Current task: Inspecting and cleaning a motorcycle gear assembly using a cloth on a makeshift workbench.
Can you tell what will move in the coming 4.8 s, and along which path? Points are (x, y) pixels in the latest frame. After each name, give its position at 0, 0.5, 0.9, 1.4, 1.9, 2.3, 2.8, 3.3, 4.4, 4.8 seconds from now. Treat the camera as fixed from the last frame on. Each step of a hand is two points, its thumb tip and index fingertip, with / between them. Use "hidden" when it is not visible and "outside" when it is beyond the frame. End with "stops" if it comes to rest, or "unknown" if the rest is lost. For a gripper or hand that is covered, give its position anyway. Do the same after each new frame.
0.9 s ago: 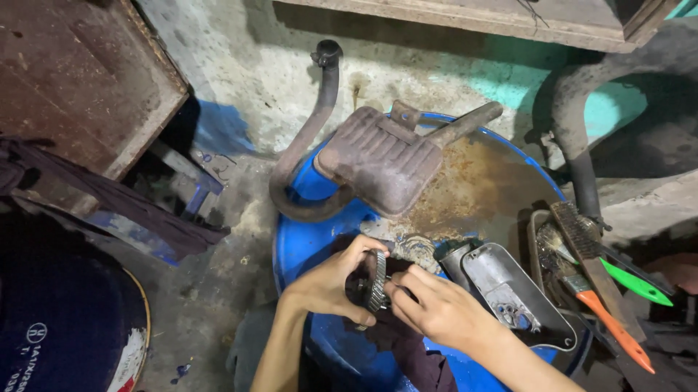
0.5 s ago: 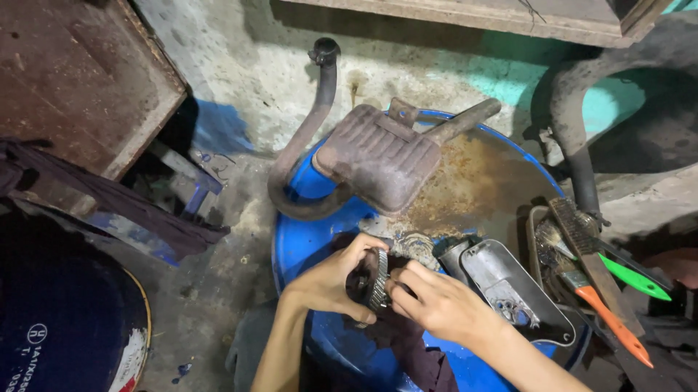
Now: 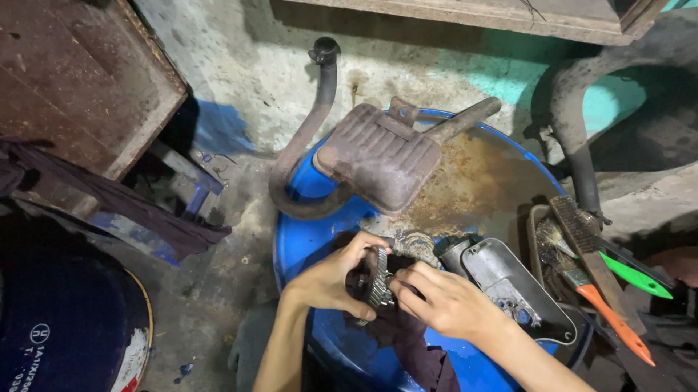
left hand: (372, 318)/(387, 250) (375, 317)/(387, 249) (371, 319)/(385, 250) (371, 321)/(387, 252) (370, 320)/(386, 251) (371, 321)/(386, 251) (374, 321)/(387, 252) (371, 319)/(386, 251) (369, 331)/(391, 259) (365, 331)/(389, 256)
right hand: (396, 294)/(397, 284) (404, 296)/(405, 284) (400, 287)/(401, 278) (399, 288)/(400, 287) (397, 291)/(395, 287) (388, 294)/(391, 286) (404, 296)/(404, 293) (388, 296)/(391, 289) (396, 286)/(395, 282) (391, 280)/(408, 275)

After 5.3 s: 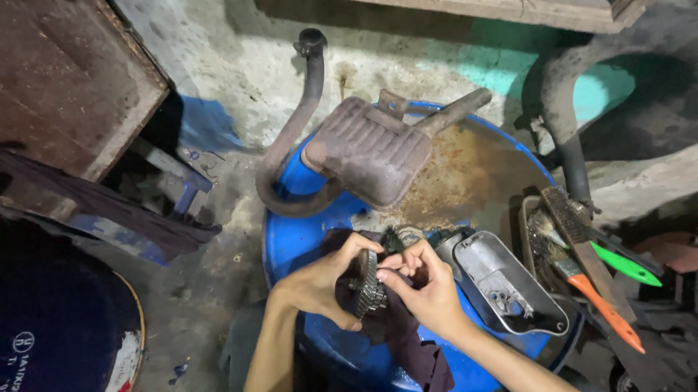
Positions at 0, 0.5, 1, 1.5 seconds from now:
right hand: (381, 273)/(412, 272) (386, 280)/(409, 267) (392, 277)/(408, 263) (374, 310)/(377, 280)

